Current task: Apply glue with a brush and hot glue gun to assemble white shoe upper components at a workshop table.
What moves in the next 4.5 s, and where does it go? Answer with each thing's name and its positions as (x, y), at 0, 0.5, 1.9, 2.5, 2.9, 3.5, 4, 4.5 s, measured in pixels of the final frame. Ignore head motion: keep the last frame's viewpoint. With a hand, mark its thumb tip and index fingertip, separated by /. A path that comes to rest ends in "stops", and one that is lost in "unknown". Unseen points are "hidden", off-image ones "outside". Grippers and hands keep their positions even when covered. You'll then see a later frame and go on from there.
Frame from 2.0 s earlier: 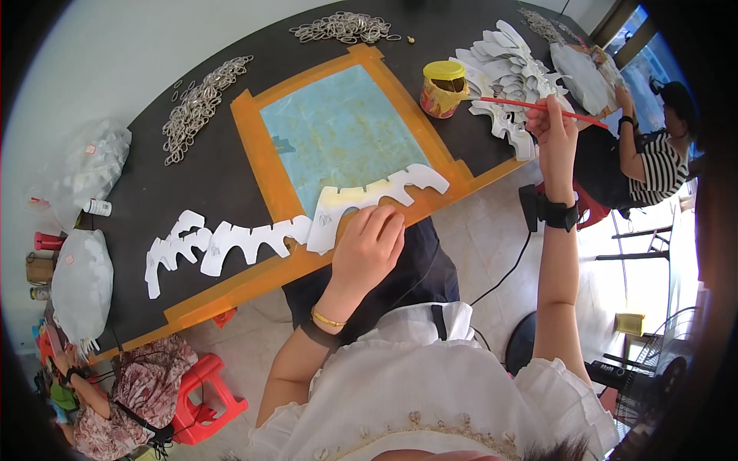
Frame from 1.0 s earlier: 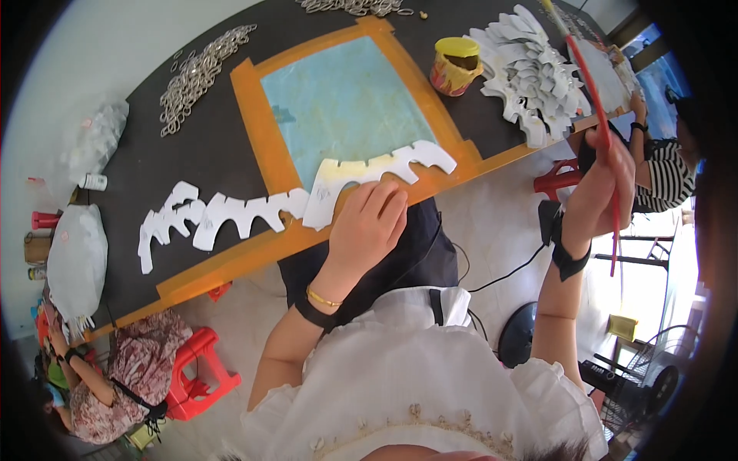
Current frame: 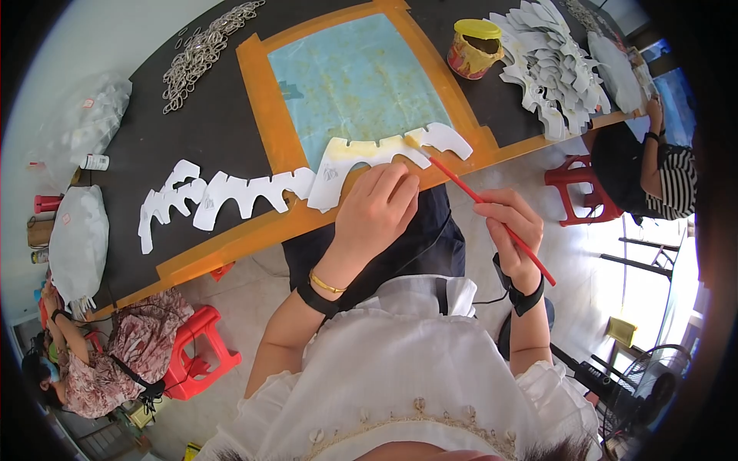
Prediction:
red-handled glue brush: (484, 203) (472, 211) (493, 209) (498, 196) (509, 202) (516, 182) (512, 211) (501, 208)
left hand: (409, 190)/(414, 179) (410, 190)/(409, 183) (410, 188)/(420, 166) (407, 187)/(418, 164) (406, 185)/(418, 164) (401, 190)/(413, 168) (412, 190)/(424, 166) (409, 191)/(417, 167)
right hand: (495, 217)/(483, 208) (486, 222)/(475, 213) (496, 216)/(486, 207) (507, 196)/(494, 187) (510, 199)/(496, 192) (516, 185)/(502, 182) (508, 208)/(498, 201) (501, 209)/(490, 200)

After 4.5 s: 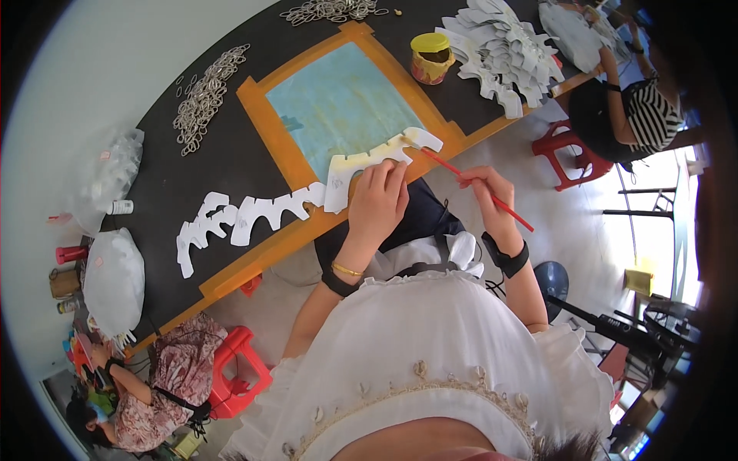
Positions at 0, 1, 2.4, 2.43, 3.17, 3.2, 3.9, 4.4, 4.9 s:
red-handled glue brush: (472, 182) (482, 181) (488, 62) stops
left hand: (401, 184)/(403, 164) (396, 188)/(400, 167) (377, 253)/(381, 243) (376, 265)/(379, 256) (381, 281)/(383, 277) (382, 281)/(383, 277) (329, 312)/(332, 308) (339, 299)/(341, 293) (357, 250)/(357, 243)
right hand: (477, 183)/(466, 178) (479, 184)/(469, 181) (503, 168)/(497, 157) (495, 196)/(486, 190) (475, 298)/(466, 276) (472, 298)/(466, 273) (469, 301)/(462, 280) (465, 309)/(460, 288) (514, 315)/(505, 295)

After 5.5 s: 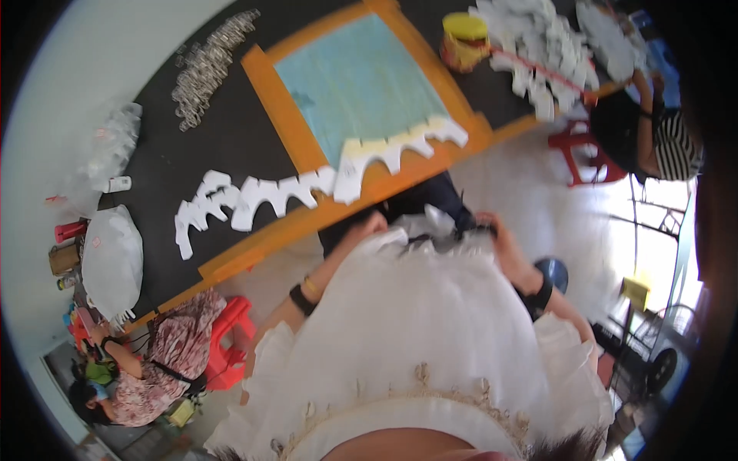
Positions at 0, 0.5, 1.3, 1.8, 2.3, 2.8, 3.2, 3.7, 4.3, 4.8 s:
left hand: (383, 221)/(382, 213) (437, 241)/(430, 232) (452, 230)/(445, 214) (454, 223)/(453, 205) (451, 220)/(446, 211) (470, 242)/(460, 228) (451, 213)/(458, 213) (453, 216)/(461, 220) (454, 216)/(453, 210) (461, 207)/(456, 203)
right hand: (481, 238)/(476, 217) (487, 218)/(475, 196) (457, 229)/(443, 197) (454, 233)/(442, 186) (468, 247)/(468, 224) (463, 257)/(466, 248) (462, 256)/(467, 245) (470, 241)/(475, 230) (470, 242)/(472, 230) (473, 250)/(476, 211)

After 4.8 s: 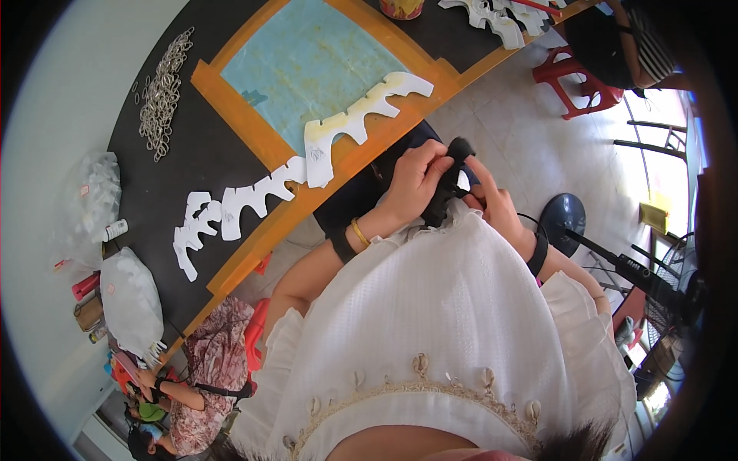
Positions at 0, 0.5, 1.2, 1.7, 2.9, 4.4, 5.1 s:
left hand: (449, 160)/(442, 157) (443, 166)/(444, 161) (359, 265)/(357, 256) (342, 232)/(344, 227) (341, 236)/(347, 247) (388, 206)/(382, 198) (416, 208)/(420, 215)
right hand: (474, 202)/(467, 161) (470, 195)/(460, 174) (466, 190)/(462, 184) (465, 192)/(462, 186) (462, 198)/(458, 192) (443, 206)/(443, 195) (439, 204)/(437, 190)

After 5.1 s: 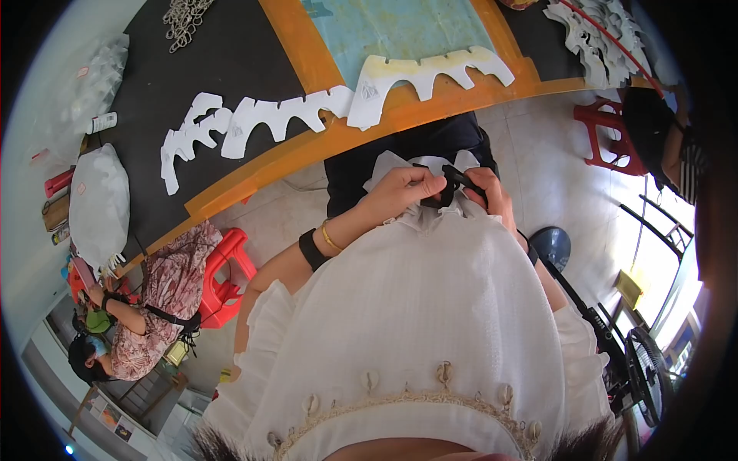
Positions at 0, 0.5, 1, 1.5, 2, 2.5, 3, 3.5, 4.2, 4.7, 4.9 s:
left hand: (445, 189)/(442, 197) (437, 187)/(437, 192) (433, 189)/(433, 179) (424, 190)/(423, 173) (429, 171)/(434, 175) (426, 169)/(427, 176) (422, 154)/(425, 167) (429, 167)/(423, 154) (446, 143)/(434, 129) (432, 190)/(430, 180) (418, 201)/(418, 187)
right hand: (464, 193)/(470, 179) (457, 197)/(462, 182) (458, 194)/(464, 180) (451, 199)/(450, 164) (449, 203)/(443, 171) (449, 208)/(445, 188) (446, 207)/(440, 170) (451, 201)/(451, 175) (452, 188)/(445, 161) stops

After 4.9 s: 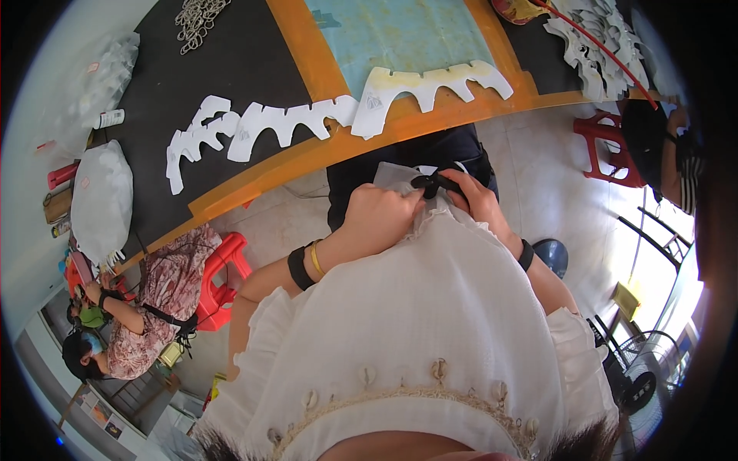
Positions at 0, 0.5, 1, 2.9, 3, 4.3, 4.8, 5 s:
red-handled glue brush: (598, 45) (598, 45) (598, 45) (598, 45) (598, 45) (632, 39) (625, 51) (615, 54)
left hand: (417, 209)/(418, 196) (431, 207)/(422, 199) (415, 229)/(410, 227) (381, 222)/(380, 216) (377, 225)/(373, 222) (370, 136)/(365, 122) (367, 125)/(364, 113) (365, 123)/(363, 112)
right hand: (450, 197)/(445, 172) (450, 196)/(445, 172) (449, 199)/(444, 174) (451, 223)/(443, 212) (460, 226)/(452, 215) (605, 26)/(589, 20) (620, 46)/(597, 39) (623, 60)/(601, 51)

